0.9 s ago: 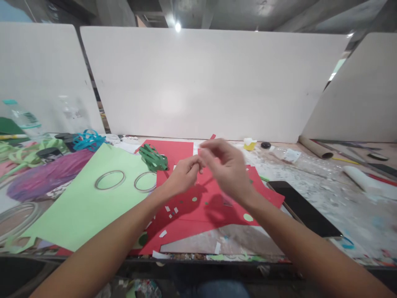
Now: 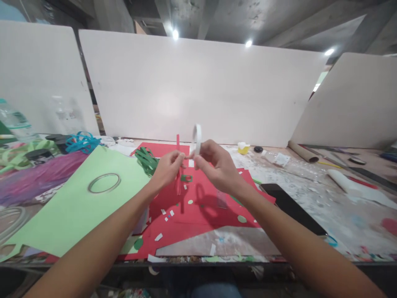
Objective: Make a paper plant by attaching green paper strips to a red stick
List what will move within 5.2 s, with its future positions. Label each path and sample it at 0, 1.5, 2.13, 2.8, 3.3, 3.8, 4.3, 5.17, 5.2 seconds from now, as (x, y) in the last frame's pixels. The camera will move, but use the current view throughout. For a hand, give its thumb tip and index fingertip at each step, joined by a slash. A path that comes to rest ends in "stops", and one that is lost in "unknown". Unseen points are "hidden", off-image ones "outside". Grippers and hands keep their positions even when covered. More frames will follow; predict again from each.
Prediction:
rolled red paper stick: (179, 164) (191, 168) (190, 158) (195, 156) (200, 167) (197, 173) (189, 190) (189, 197) (189, 197)
white tape roll: (197, 140) (201, 167) (200, 164) (206, 171) (211, 167) (206, 168) (207, 172) (205, 177) (205, 177)
left hand: (186, 153)/(188, 158) (202, 164)/(197, 153) (207, 181)/(203, 149) (210, 187)/(209, 158) (208, 181)/(210, 177) (206, 178)/(207, 180) (207, 176)/(204, 183) (202, 183)/(200, 189) (202, 183)/(200, 189)
right hand: (194, 156)/(195, 158) (205, 183)/(200, 184) (209, 179)/(203, 173) (208, 177)/(206, 169) (214, 178)/(216, 177) (212, 177)/(209, 175) (209, 179)/(204, 178) (208, 185)/(202, 186) (208, 185)/(202, 186)

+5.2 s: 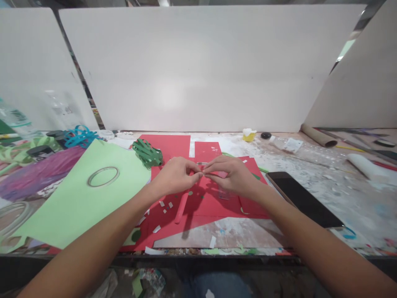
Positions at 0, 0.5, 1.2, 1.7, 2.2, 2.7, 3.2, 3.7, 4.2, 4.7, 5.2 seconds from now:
rolled red paper stick: (187, 189) (188, 186) (191, 163) (199, 155) (204, 160) (210, 167) (180, 154) (207, 166) (207, 170) (188, 182) (208, 180)
white tape roll: (205, 167) (204, 164) (213, 181) (204, 181) (208, 194) (213, 203) (182, 186) (199, 203) (205, 211) (201, 210) (201, 221)
left hand: (201, 174)/(200, 180) (204, 169)/(199, 178) (200, 169)/(202, 167) (204, 167)/(208, 165) (207, 175)/(210, 175) (211, 183)/(217, 184) (183, 167)/(187, 168) (198, 182)/(208, 186) (202, 188)/(210, 190) (201, 188)/(206, 189) (203, 197)/(211, 202)
right hand: (207, 176)/(201, 177) (211, 170)/(204, 170) (212, 161)/(210, 164) (210, 161)/(209, 164) (215, 168)/(214, 161) (228, 168)/(223, 169) (217, 160)/(217, 160) (212, 184)/(212, 189) (226, 179)/(228, 185) (237, 163)/(227, 157) (217, 201)/(216, 204)

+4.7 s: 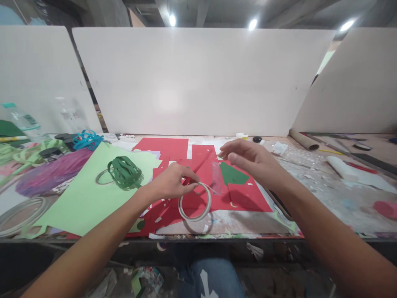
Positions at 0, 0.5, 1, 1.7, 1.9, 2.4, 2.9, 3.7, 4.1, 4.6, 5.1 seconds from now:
rolled red paper stick: (185, 179) (201, 177) (203, 177) (187, 159) (195, 164) (196, 156) (200, 158) (193, 179) (199, 172) (197, 172) (199, 156)
white tape roll: (195, 201) (195, 209) (198, 209) (195, 179) (192, 178) stops
small piece of white tape: hidden hidden hidden (218, 160) (216, 160) (208, 161) (206, 164) (217, 141) (208, 152) (208, 152) (216, 148)
left hand: (196, 184)/(199, 185) (197, 192)/(204, 195) (201, 192)/(206, 194) (197, 163)/(196, 161) (205, 160)/(204, 158) (202, 161)/(203, 164) (199, 163)/(201, 167) (206, 177)/(207, 182) (206, 179)/(204, 179) (198, 175)/(194, 183) (192, 157)/(187, 143)
right hand: (222, 163)/(216, 158) (208, 194)/(208, 197) (212, 190)/(210, 195) (217, 161)/(216, 162) unknown

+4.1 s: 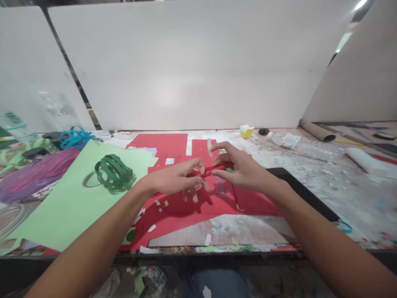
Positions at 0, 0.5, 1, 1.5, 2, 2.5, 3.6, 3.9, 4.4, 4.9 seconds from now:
rolled red paper stick: (200, 172) (197, 171) (199, 152) (183, 148) (197, 153) (199, 155) (198, 156) (198, 156) (198, 157) (190, 147)
small piece of white tape: (210, 147) (210, 148) (219, 142) (213, 147) (207, 153) (205, 158) (202, 160) (202, 159) (202, 160) (196, 152)
left hand: (208, 180)/(206, 180) (198, 175)/(194, 185) (191, 153)/(184, 138) (204, 155)/(206, 155) (201, 162)/(201, 159) (200, 166)/(204, 164) (202, 160)/(204, 164) (204, 158)/(204, 164) (204, 159)/(203, 166) (198, 152)/(198, 157)
right hand: (213, 172)/(210, 155) (214, 170)/(212, 155) (217, 158)/(220, 147) (203, 159)/(214, 153) (209, 156)/(210, 161) (205, 159)/(207, 165) (202, 161)/(206, 166) (202, 159)/(205, 166) (202, 160)/(204, 168) (199, 171)/(204, 179)

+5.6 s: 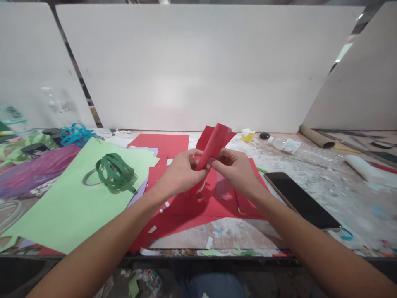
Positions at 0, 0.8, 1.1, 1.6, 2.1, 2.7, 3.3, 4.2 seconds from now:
rolled red paper stick: (207, 157) (200, 174) (201, 177) (202, 181) (202, 198) (201, 200) (201, 209) (202, 208)
left hand: (211, 169)/(209, 160) (194, 178)/(192, 181) (197, 178)/(196, 182) (194, 181)/(198, 183) (193, 196)/(191, 200) (184, 200)/(189, 206) (178, 209)/(182, 217) (174, 207)/(177, 215)
right hand: (210, 160)/(210, 163) (209, 179)/(203, 176) (209, 180)/(208, 182) (212, 181)/(212, 186) (214, 197)/(219, 200) (214, 201)/(216, 203) (220, 207)/(223, 213) (231, 213)/(228, 216)

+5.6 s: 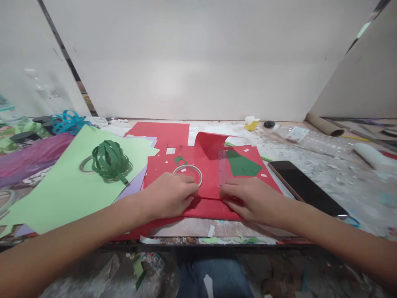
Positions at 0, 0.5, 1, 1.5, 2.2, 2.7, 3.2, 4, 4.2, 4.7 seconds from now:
left hand: (191, 194)/(188, 199) (187, 201)/(187, 202) (183, 195)/(181, 204) (177, 195)/(179, 199) (173, 196)/(176, 202) (170, 198)/(173, 204) (176, 197)/(171, 205) (186, 200)/(184, 205) (193, 200)/(192, 204) (188, 199)/(190, 208)
right hand: (229, 199)/(228, 205) (228, 200)/(230, 209) (228, 199)/(228, 203) (228, 200)/(231, 203) (227, 202)/(235, 204) (226, 203)/(231, 211) (228, 203)/(232, 212) (224, 201)/(227, 209) (221, 200)/(222, 207) (220, 198)/(219, 205)

